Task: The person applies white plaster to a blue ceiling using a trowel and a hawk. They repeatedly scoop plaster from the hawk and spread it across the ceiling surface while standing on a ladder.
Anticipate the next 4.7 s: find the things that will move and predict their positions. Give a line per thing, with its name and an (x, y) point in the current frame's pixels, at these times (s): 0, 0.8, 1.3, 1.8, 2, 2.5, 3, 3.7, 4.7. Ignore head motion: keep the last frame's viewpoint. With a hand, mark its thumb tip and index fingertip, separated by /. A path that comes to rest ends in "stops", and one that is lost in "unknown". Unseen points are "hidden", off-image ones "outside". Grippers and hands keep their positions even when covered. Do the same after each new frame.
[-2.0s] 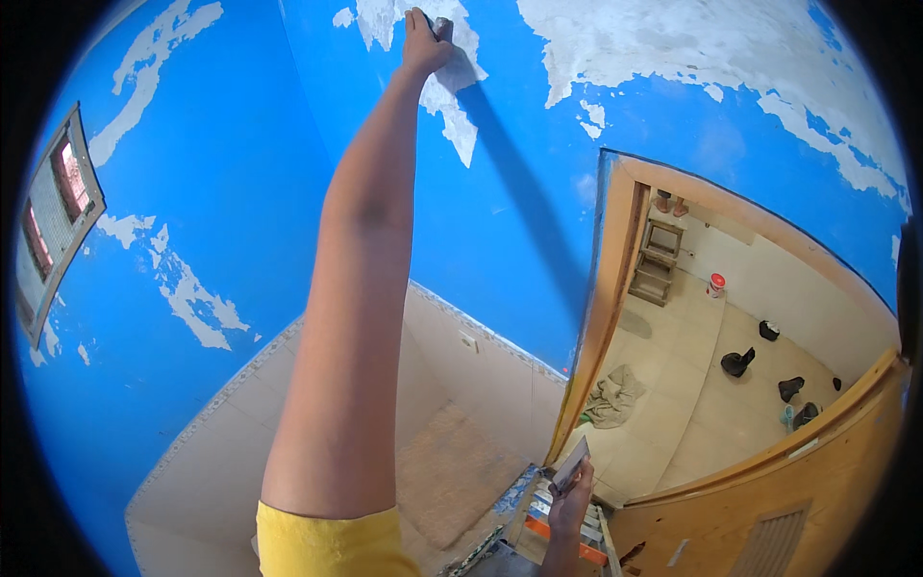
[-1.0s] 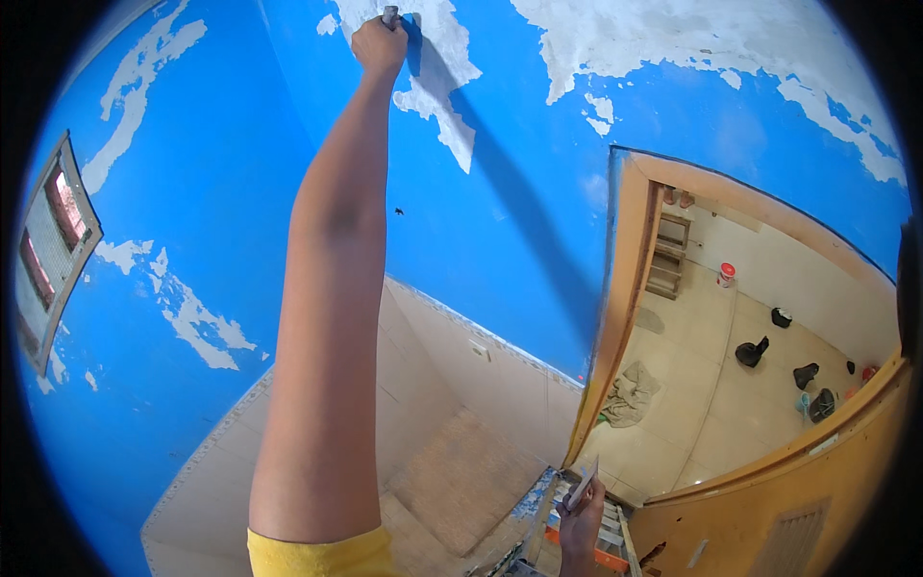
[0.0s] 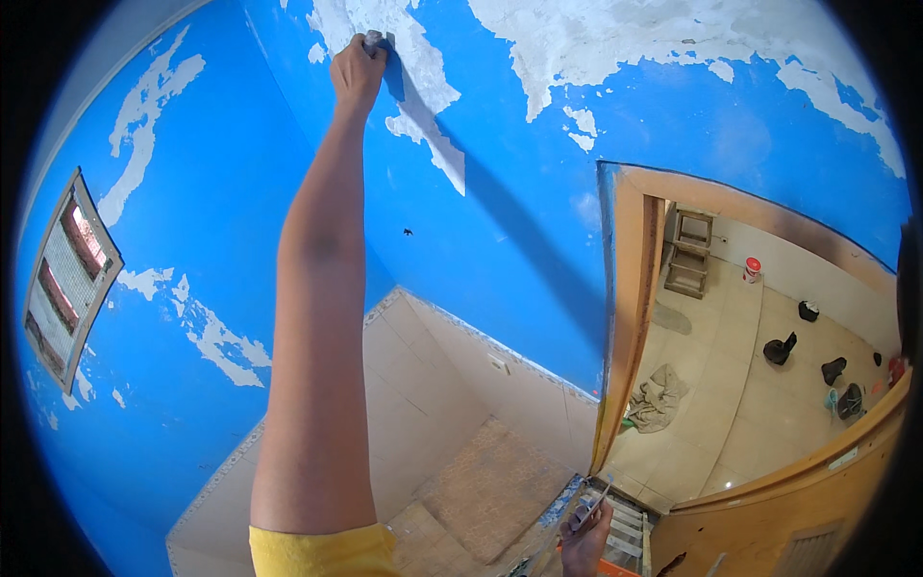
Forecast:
dark-handled putty knife: (375, 42) (379, 72) (489, 392) (568, 477) (568, 487) (503, 558) (505, 569) (508, 567) (519, 561)
wide orange-handled putty knife: (593, 506) (593, 505) (594, 495) (603, 493) (604, 495) (604, 487) (593, 462) (552, 470) hidden
left hand: (379, 47)/(369, 43) (392, 70)/(386, 76) (499, 391)/(506, 395) (586, 476)/(584, 475) (581, 484)/(579, 484) (528, 567)/(509, 555) (524, 573)/(508, 559) (527, 574)/(513, 562) (532, 574)/(517, 561)
right hand: (606, 501)/(592, 496) (609, 498)/(597, 503) (605, 493)/(587, 495) (620, 487)/(605, 493) (623, 486)/(605, 496) (620, 482)/(604, 489) (607, 467)/(593, 468) (568, 474)/(569, 467) unknown

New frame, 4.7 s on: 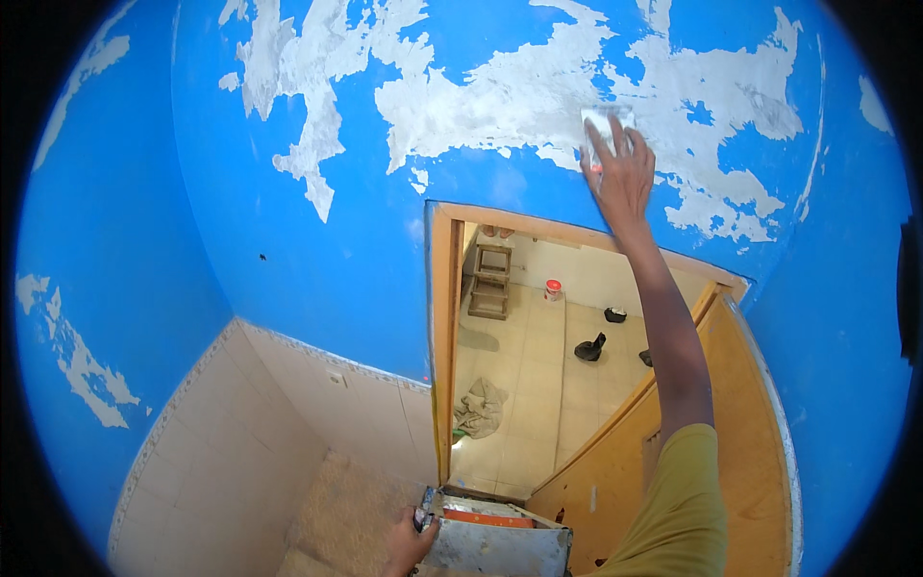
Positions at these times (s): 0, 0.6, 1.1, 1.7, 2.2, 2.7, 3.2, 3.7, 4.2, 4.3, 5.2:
wide orange-handled putty knife: (603, 133) (611, 76) (614, 95) (618, 60) (616, 83) (611, 71) (610, 49) (617, 19) (649, 20) (654, 26) (682, 70)
right hand: (591, 148)/(592, 123) (596, 90)/(598, 68) (600, 108)/(602, 87) (603, 72)/(605, 50) (598, 89)/(601, 70) (595, 82)/(596, 61) (595, 60)/(596, 39) (599, 27)/(603, 10) (633, 28)/(636, 11) (640, 35)/(643, 18) (666, 83)/(672, 64)

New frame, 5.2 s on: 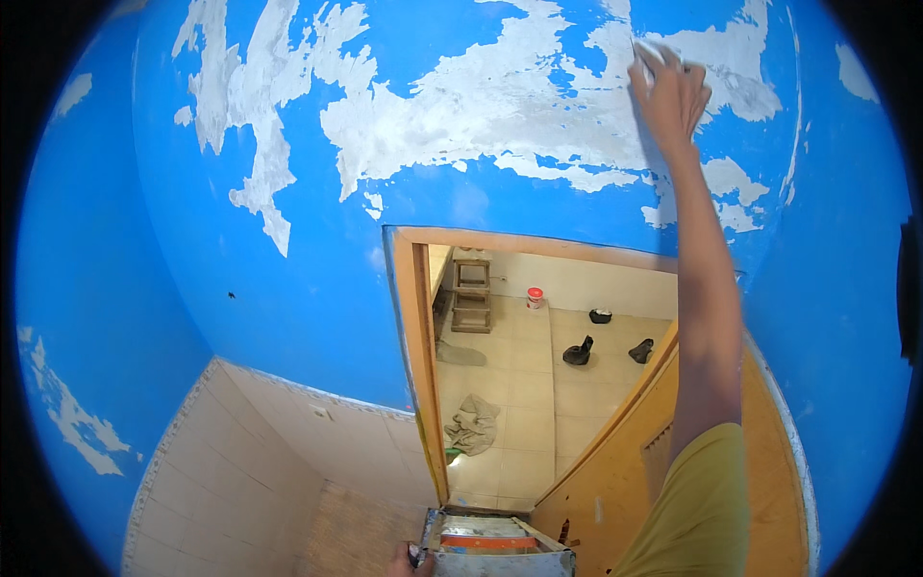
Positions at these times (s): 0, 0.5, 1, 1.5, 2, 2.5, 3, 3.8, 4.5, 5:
wide orange-handled putty knife: (653, 56) (670, 74) (673, 39) (680, 130) (674, 126) (669, 108) (670, 129) (681, 85) (686, 76) (721, 116)
right hand: (637, 72)/(642, 51) (651, 82)/(657, 61) (656, 58)/(673, 19) (668, 141)/(670, 120) (660, 139)/(662, 118) (655, 123)/(657, 104) (655, 143)/(657, 124) (669, 97)/(670, 77) (672, 85)/(676, 67) (710, 123)/(715, 104)

